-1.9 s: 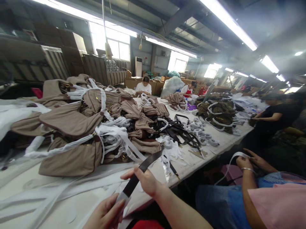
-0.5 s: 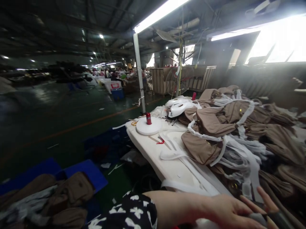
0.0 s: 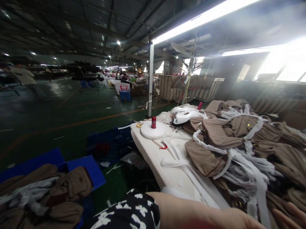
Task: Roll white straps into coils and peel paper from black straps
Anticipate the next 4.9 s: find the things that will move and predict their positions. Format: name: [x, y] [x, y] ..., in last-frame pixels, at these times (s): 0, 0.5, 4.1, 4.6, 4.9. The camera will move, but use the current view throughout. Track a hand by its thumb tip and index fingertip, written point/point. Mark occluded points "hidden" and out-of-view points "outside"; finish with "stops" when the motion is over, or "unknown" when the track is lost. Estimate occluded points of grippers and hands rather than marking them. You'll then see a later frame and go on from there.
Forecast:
black strap in white paper sleeve: outside outside outside [245, 224] [242, 214]

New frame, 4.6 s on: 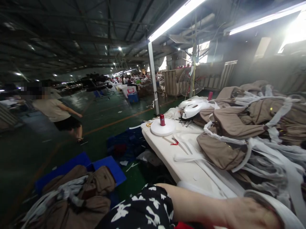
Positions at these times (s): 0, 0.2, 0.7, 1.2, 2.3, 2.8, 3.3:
black strap in white paper sleeve: [268, 216] [264, 206] [257, 188] [269, 222] outside outside outside

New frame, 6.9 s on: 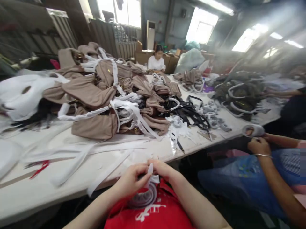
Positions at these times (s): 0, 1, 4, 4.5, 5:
black strap in white paper sleeve: [145, 193] [150, 189] hidden hidden hidden
long white paper sleeve: [108, 172] [108, 172] [108, 172] [108, 172] [106, 186]
left hand: [153, 172]/[145, 181] [152, 169]/[150, 171] unknown
right hand: [146, 159]/[148, 170] [156, 165]/[154, 167] [154, 161]/[156, 162] [126, 166]/[129, 167] [107, 172]/[116, 170]

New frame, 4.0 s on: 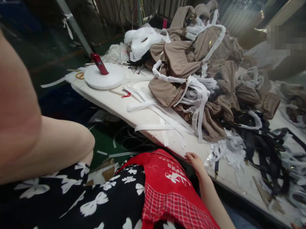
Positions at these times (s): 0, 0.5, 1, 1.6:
long white paper sleeve: [154, 127] [154, 127] [145, 137] [170, 138]
right hand: [186, 156]/[186, 157] [164, 137]/[164, 139] [153, 130]/[157, 133] [167, 147]/[165, 145]

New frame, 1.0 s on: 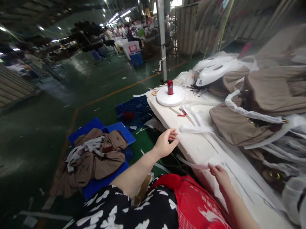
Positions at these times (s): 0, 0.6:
long white paper sleeve: [197, 166] [242, 198]
left hand: [180, 140]/[178, 131] [272, 195]/[251, 189]
right hand: [209, 163]/[213, 169] [235, 205]/[229, 198]

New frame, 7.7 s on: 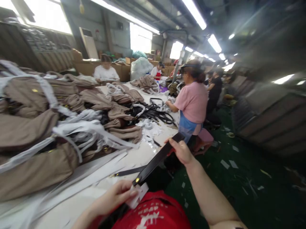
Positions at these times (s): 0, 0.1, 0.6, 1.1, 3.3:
long white paper sleeve: [137, 196] [140, 193] [131, 197] [131, 192] [95, 227]
black strap with gold clasp: [158, 159] [162, 156] [162, 155] [152, 158] [107, 176]
left hand: [140, 191]/[140, 200] [141, 189]/[142, 196] [135, 183]/[139, 193] [135, 172]/[139, 185] [93, 187]/[100, 202]
right hand: [171, 139]/[166, 142] [173, 140]/[168, 144] [170, 140]/[169, 140] [153, 147]/[151, 148] [121, 170]/[114, 176]

